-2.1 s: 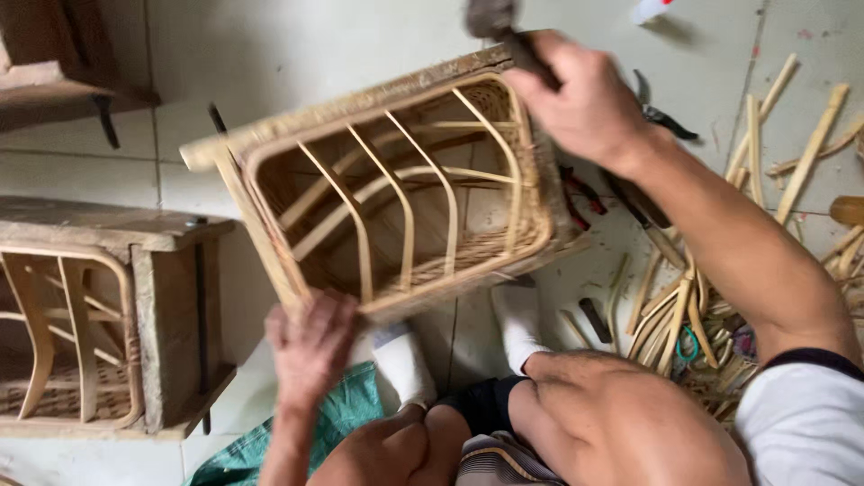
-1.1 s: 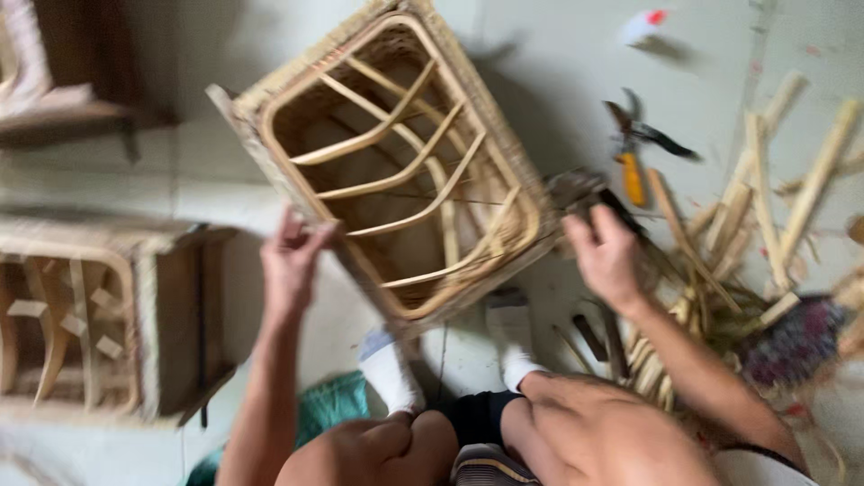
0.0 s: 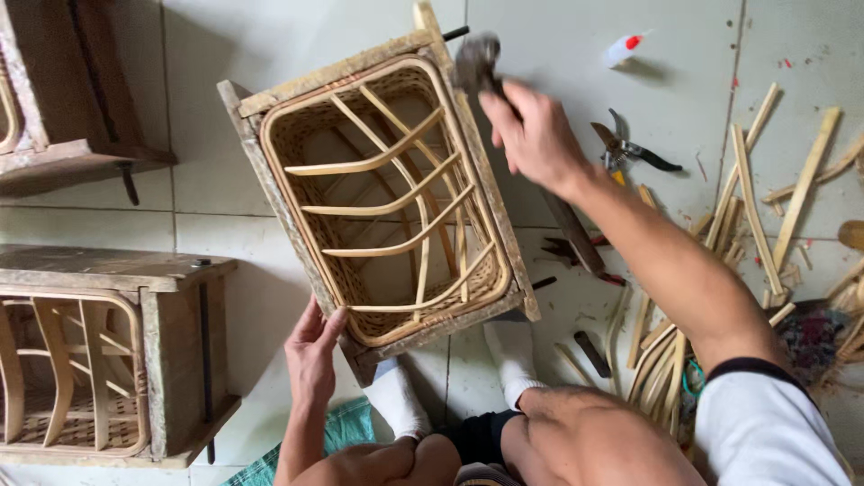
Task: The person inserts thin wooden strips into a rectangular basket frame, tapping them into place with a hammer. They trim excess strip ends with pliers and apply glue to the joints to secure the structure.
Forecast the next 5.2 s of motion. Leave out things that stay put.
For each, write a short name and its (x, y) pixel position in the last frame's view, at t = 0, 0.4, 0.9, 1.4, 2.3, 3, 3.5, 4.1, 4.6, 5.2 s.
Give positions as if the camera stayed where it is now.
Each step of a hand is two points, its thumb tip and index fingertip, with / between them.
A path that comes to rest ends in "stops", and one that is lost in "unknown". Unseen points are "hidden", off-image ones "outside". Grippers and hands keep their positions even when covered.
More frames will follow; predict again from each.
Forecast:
woven basket in wooden mold frame: (382, 200) (398, 206) (412, 191) (410, 185) (382, 197) (366, 199) (365, 196) (372, 207) (380, 200) (393, 200)
dark hammer: (520, 135) (431, 83) (309, 144) (337, 248) (508, 359) (585, 344) (597, 365) (574, 345) stops
red-handled pliers: (578, 257) (578, 257) (578, 257) (578, 257) (578, 257) (578, 257) (578, 257) (578, 257) (578, 257) (608, 234)
knife with wooden handle: (631, 254) (631, 254) (631, 254) (631, 254) (631, 254) (631, 254) (631, 254) (618, 244) (657, 240) (618, 234)
left hand: (341, 315)/(324, 286) (348, 313)/(329, 287) (354, 300)/(336, 280) (370, 331)/(349, 297) (389, 361)/(371, 326) (392, 349)/(403, 328) (386, 360)/(380, 332) (329, 348)/(314, 320) (356, 339)/(340, 314) (361, 339)/(344, 312)
right hand: (488, 106)/(486, 119) (395, 62)/(405, 79) (295, 142)/(293, 134) (322, 247)/(319, 236) (491, 360)/(474, 324) (547, 314)/(543, 286) (573, 348)/(581, 326) (612, 264)/(618, 239) (602, 268)/(611, 227) (608, 259)/(618, 258)

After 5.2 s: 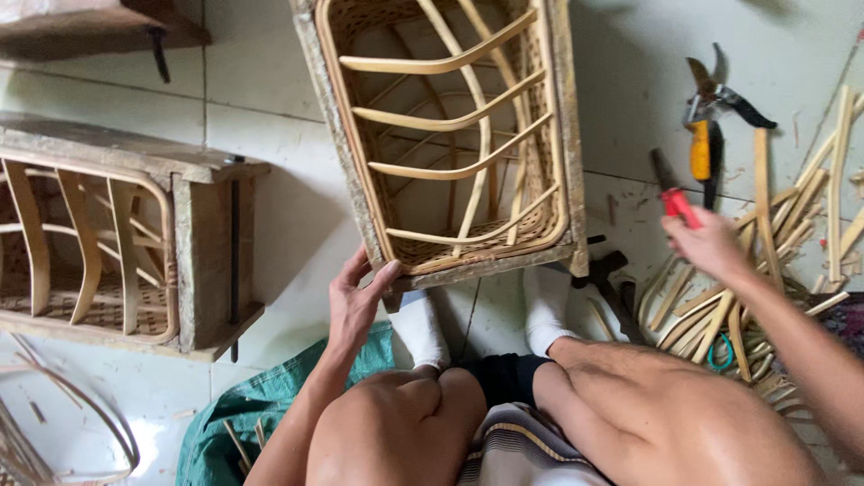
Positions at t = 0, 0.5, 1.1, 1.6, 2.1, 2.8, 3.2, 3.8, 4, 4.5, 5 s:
woven basket in wooden mold frame: (448, 121) (458, 117) (459, 117) (440, 125) (427, 127) (442, 134) (444, 127) (450, 143) (452, 128) (458, 125) (453, 105)
red-handled pliers: (675, 196) (461, 236) (443, 237) (535, 243) (559, 242) (560, 246) (523, 254) (515, 250) (471, 251) (467, 206) (540, 204)
left hand: (394, 269)/(377, 238) (408, 266)/(381, 230) (422, 271)/(385, 233) (415, 289)/(411, 275) (444, 276)/(447, 271) (449, 275)/(454, 268) (454, 271)/(459, 265) (371, 268)/(365, 248) (403, 271)/(380, 238) (415, 267)/(387, 232) (392, 240)/(380, 214)
right hand: (664, 223)/(673, 224) (524, 231)/(497, 201) (472, 247)/(479, 216) (613, 254)/(579, 222) (615, 246)/(603, 228) (631, 257)/(603, 229) (572, 256)/(576, 233) (577, 257)/(553, 222) (521, 249)/(505, 209) (479, 244)/(481, 206) (574, 239)/(572, 210)

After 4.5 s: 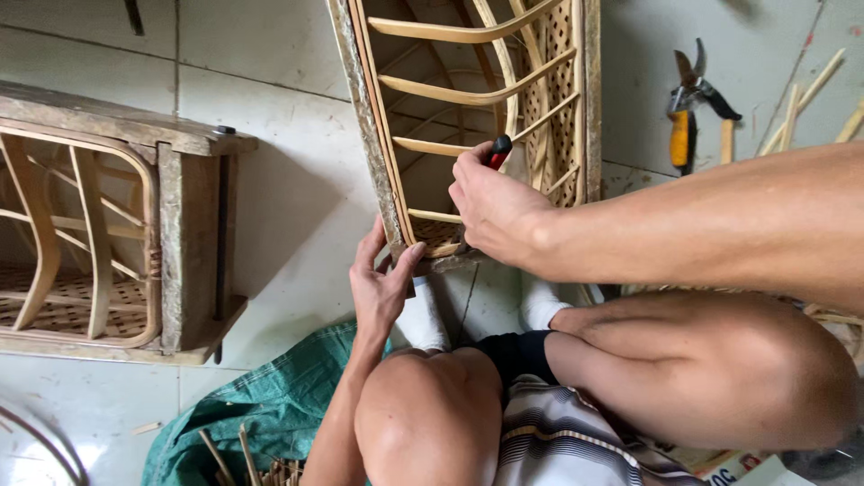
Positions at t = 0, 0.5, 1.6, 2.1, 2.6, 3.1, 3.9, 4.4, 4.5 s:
woven basket in wooden mold frame: (473, 101) (465, 81) (452, 96) (466, 88) (469, 88) (461, 100) (459, 100) (448, 108) (440, 115)
dark hammer: (615, 278) (615, 278) (584, 266) (626, 194) (448, 168) (660, 175) (662, 93) (638, 167) (640, 166)
red-handled pliers: (486, 182) (553, 182) (618, 161) stops
left hand: (418, 249)/(385, 213) (393, 221)/(376, 195) (355, 174)/(347, 158) (392, 218)/(373, 188) (391, 225)/(374, 198) (426, 280)/(423, 247) (417, 272)/(411, 243) (406, 284)/(395, 257) (400, 286)/(389, 260)
right hand: (498, 221)/(498, 183) (586, 215)/(581, 187) (567, 269)/(583, 249) (602, 205)/(589, 185) (404, 168)/(400, 141) (612, 151)/(602, 142) (601, 55)/(599, 42) (596, 133)/(605, 127) (644, 75)/(662, 73)

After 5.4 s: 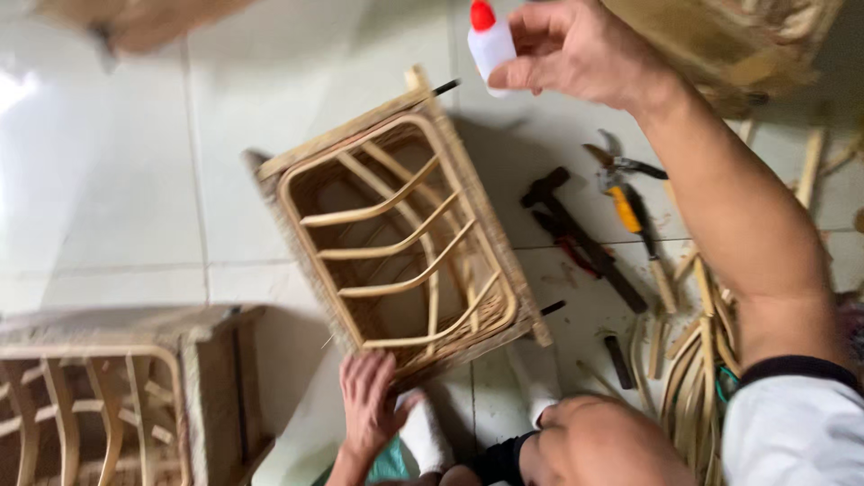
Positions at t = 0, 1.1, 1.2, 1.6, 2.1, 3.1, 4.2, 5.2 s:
white glue bottle with red cap: (491, 47) (345, 138) (346, 139) (375, 128) (405, 115) (453, 100) (490, 190) (529, 276)
left hand: (411, 383)/(383, 353) (318, 195)/(277, 191) (319, 195)/(276, 190) (319, 197)/(274, 192) (317, 201)/(274, 197) (314, 206)/(269, 203) (307, 214)/(264, 210) (307, 208)/(263, 205)
right hand: (496, 88)/(488, 53) (368, 139)/(359, 119) (369, 138)/(362, 121) (391, 126)/(389, 109) (420, 117)/(421, 99) (471, 102)/(473, 86) (493, 191)/(494, 205) (533, 275)/(530, 289)

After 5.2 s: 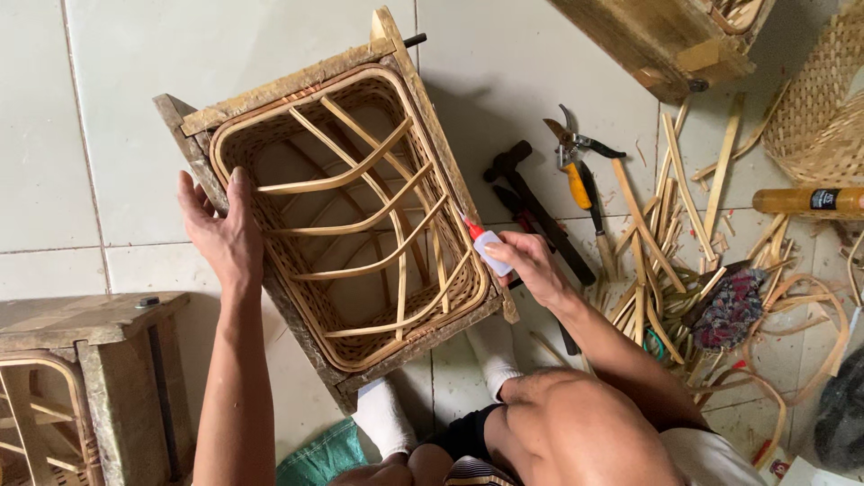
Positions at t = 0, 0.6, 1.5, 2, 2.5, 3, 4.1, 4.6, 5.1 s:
woven basket in wooden mold frame: (348, 219) (340, 211) (340, 207) (340, 209) (347, 207) (354, 205) (374, 194) (373, 187) (373, 186)
white glue bottle with red cap: (490, 250) (506, 292) (513, 305) (522, 296) (486, 310) (464, 317) (418, 326) (393, 283) (322, 299)
left hand: (240, 175)/(179, 170) (234, 171)/(171, 167) (349, 371)/(305, 337) (348, 373)/(307, 336) (352, 369)/(307, 331) (357, 364)/(311, 326) (361, 354)/(316, 318) (344, 346)/(320, 314) (342, 340)/(321, 312)
right hand: (494, 249)/(488, 264) (510, 289)/(503, 300) (528, 315)/(517, 287) (539, 306)/(526, 279) (501, 322)/(489, 295) (483, 327)/(466, 302) (438, 330)/(424, 316) (409, 273)/(385, 267) (328, 285)/(307, 284)

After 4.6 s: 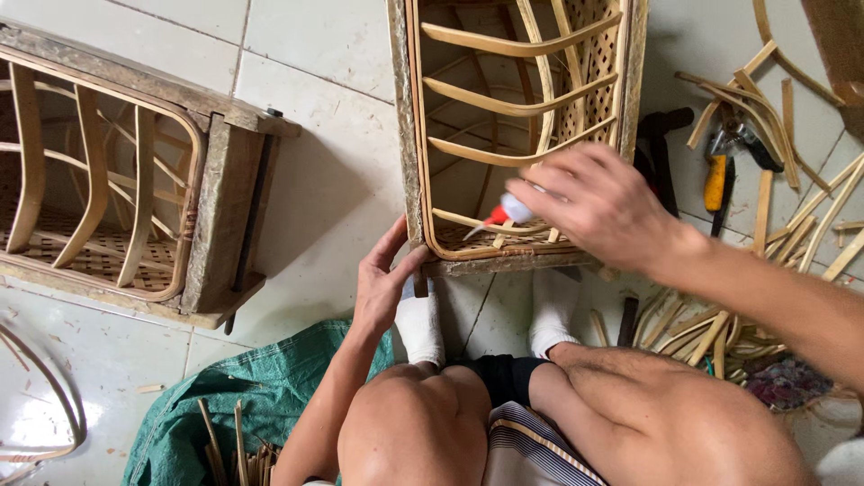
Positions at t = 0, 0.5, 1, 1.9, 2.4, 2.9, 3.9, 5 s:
woven basket in wooden mold frame: (520, 108) (520, 106) (523, 98) (520, 113) (518, 118) (515, 121) (509, 134) (496, 151)
white glue bottle with red cap: (514, 208) (440, 193) (434, 167) (433, 74) (432, 34) outside outside outside
right hand: (535, 204)/(517, 187) (451, 183)/(433, 172) (431, 148)/(428, 139) (437, 55)/(425, 49) (436, 3)/outside outside outside outside

